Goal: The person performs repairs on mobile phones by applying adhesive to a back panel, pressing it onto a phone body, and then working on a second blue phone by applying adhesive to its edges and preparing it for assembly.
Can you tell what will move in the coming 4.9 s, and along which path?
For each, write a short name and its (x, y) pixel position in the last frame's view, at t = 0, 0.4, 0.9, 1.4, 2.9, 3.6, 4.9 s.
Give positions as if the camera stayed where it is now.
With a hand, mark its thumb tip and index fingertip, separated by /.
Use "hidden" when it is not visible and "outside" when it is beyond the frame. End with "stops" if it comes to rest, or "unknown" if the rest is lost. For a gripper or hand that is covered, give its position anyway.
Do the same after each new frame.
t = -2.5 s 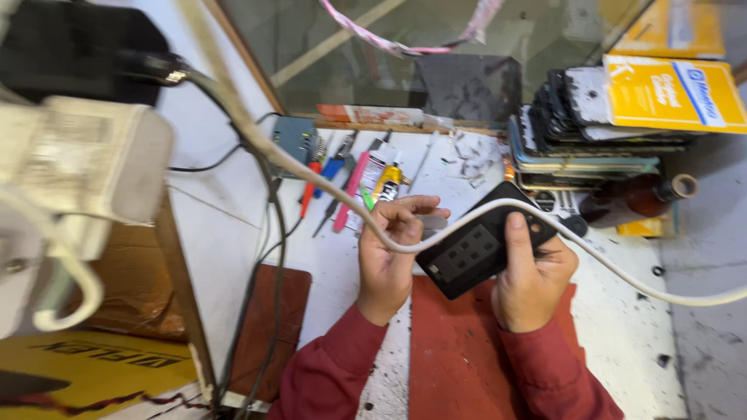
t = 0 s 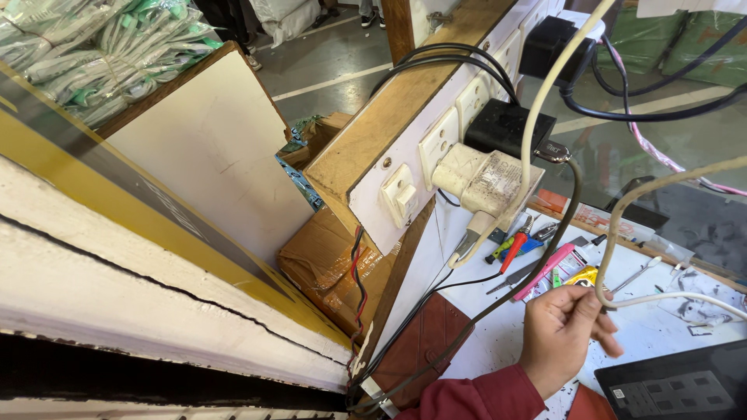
phone back panel, black inside and blue outside: hidden (679, 385) (673, 385) (666, 375) (715, 386) (717, 393) (669, 353)
thin grey adhesive film: hidden (682, 391) (676, 391) (656, 377) (693, 393) (695, 397) (646, 364)
small metal blade: hidden (571, 303) hidden hidden hidden hidden outside
left hand: (598, 296)/(610, 302) (575, 287)/(581, 320) (596, 297)/(605, 307) (564, 296)/(581, 305) (582, 284)/(590, 276) (594, 290)/(612, 298) (650, 338)/(650, 329)

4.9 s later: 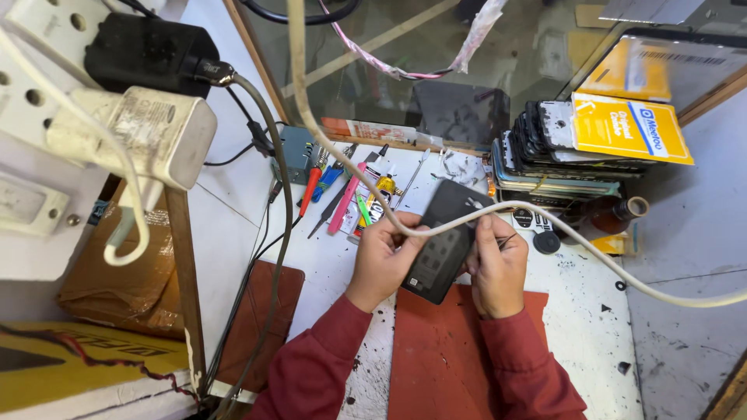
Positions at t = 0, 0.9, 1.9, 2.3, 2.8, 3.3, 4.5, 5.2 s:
phone back panel, black inside and blue outside: (446, 241) (412, 247) (406, 247) (403, 248) (405, 255) (427, 255) (427, 261) (422, 251)
thin grey adhesive film: (434, 259) (414, 276) hidden hidden hidden hidden hidden hidden
small metal blade: (503, 241) (470, 259) (461, 274) (460, 274) hidden hidden hidden hidden
left hand: (428, 236)/(429, 228) (420, 239)/(419, 224) (413, 255)/(413, 240) (410, 253)/(412, 240) (420, 260)/(411, 251) (426, 267)/(421, 261) (427, 270)/(429, 257) (415, 244)/(421, 226)
right hand: (489, 213)/(476, 234) (434, 248)/(433, 239) (428, 262)/(428, 242) (427, 263)/(425, 241) (433, 271)/(432, 248) (452, 264)/(450, 243) (453, 272)/(450, 246) (441, 259)/(451, 229)

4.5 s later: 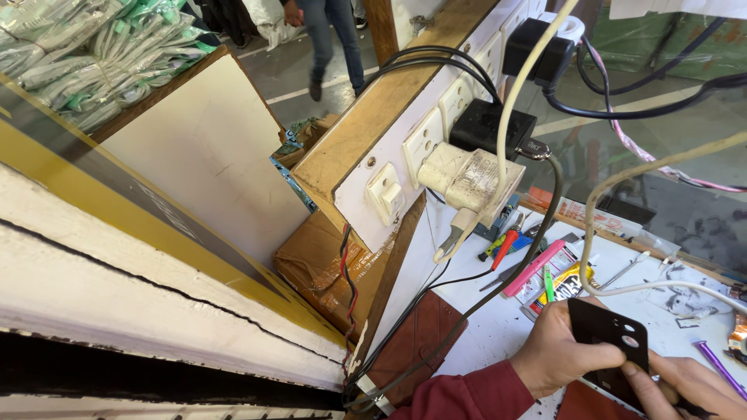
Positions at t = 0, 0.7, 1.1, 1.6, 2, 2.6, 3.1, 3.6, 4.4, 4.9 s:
phone back panel, black inside and blue outside: (609, 348) (613, 335) (607, 319) (631, 323) (635, 326) (593, 314) (644, 323) (627, 308) (625, 307) (617, 312)
thin grey adhesive film: hidden hidden (603, 335) (597, 335) (592, 335) (584, 334) (617, 315) (607, 300) (607, 298) (596, 303)
small metal blade: hidden hidden (669, 356) (654, 354) (655, 357) (657, 335) hidden hidden hidden hidden
left hand: (618, 357)/(626, 346) (609, 323)/(623, 308) (598, 305)/(600, 306) (622, 330)/(632, 305) (624, 334)/(636, 310) (586, 291)/(583, 260) (624, 326)/(621, 293) (624, 326)/(630, 314) (624, 328)/(622, 307) (610, 321)/(603, 315)
right hand: (632, 373)/(639, 344) (636, 354)/(661, 327) (634, 338)/(650, 317) (642, 344)/(648, 333) (636, 342)/(649, 344) (658, 347)/(672, 319) (666, 337)/(648, 329) (647, 337)/(639, 325) (648, 336)/(637, 324) (641, 337)/(632, 322)

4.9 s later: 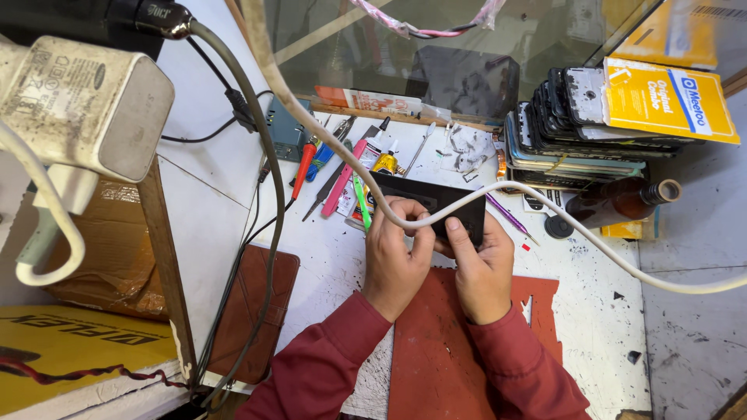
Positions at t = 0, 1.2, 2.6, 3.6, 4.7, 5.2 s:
phone back panel, black inside and blue outside: (430, 207) (436, 209) (464, 220) (437, 209) (442, 208) (444, 209)
thin grey adhesive film: (411, 205) (422, 204) (452, 216) (420, 203) (411, 197) (403, 195)
left hand: (425, 218)/(418, 215) (443, 222)/(427, 196) (437, 230)/(433, 234) (413, 209)/(411, 205) (394, 202)/(393, 200) (385, 201)/(385, 201)
right hand: (453, 222)/(445, 211) (460, 222)/(451, 213) (473, 230)/(475, 214) (456, 220)/(445, 208) (459, 215)/(450, 204) (464, 219)/(452, 206)

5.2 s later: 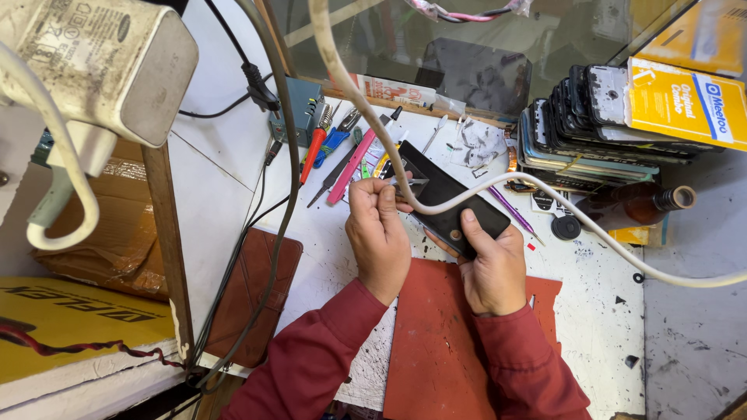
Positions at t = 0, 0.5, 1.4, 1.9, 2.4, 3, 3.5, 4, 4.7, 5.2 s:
phone back panel, black inside and blue outside: (449, 201) (449, 203) (457, 191) (455, 194) (454, 192) (507, 181) (485, 183) (464, 185) (450, 195) (464, 199)
thin grey adhesive film: (409, 183) (394, 183) (471, 237) (512, 254) (500, 244) (484, 231) (470, 215) (538, 289) hidden hidden
left hand: (390, 188)/(389, 189) (367, 178)/(374, 181) (470, 241)/(467, 220) (509, 288)/(525, 254) (505, 281)/(530, 249) (498, 284)/(480, 273) (485, 268)/(475, 262) (523, 314)/(527, 291) (526, 318)/(534, 304) (503, 286)/(521, 262)
right hand: (470, 212)/(459, 198) (470, 211)/(460, 194) (487, 205)/(476, 204) (481, 215)/(477, 239) (470, 229)/(475, 216) (512, 202)/(516, 187) (488, 208)/(495, 183) (467, 220)/(476, 186) (460, 235)/(462, 200) (479, 230)/(476, 202)

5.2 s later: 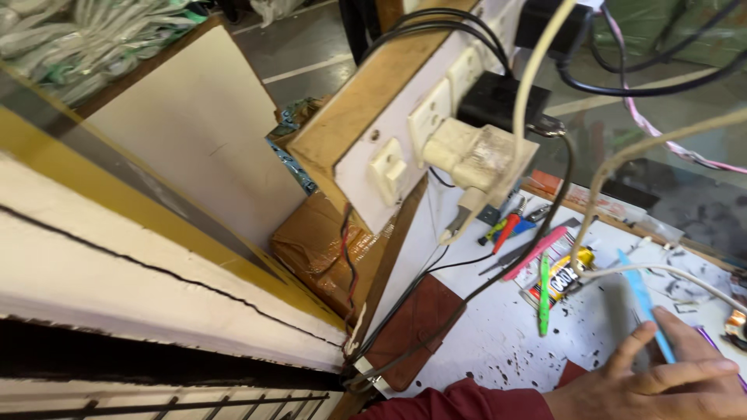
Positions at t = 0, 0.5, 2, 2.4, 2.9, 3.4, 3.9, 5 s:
phone back panel, black inside and blue outside: (645, 309) (710, 316) (668, 301) (677, 331) (671, 347) (670, 349) (665, 350) (703, 348)
left hand: (697, 419)/(728, 402) outside/(742, 396) (603, 291)/(585, 270) (615, 310)/(611, 294) (616, 320)/(617, 315) (608, 323)/(611, 314) (603, 324)/(607, 314) (618, 304)/(619, 294)
right hand: (659, 348)/(659, 317) outside (684, 341)/(686, 329) (650, 342)/(655, 333) (631, 345)/(637, 337) (632, 347)/(632, 337) (628, 348)/(629, 336) (659, 342)/(657, 338)

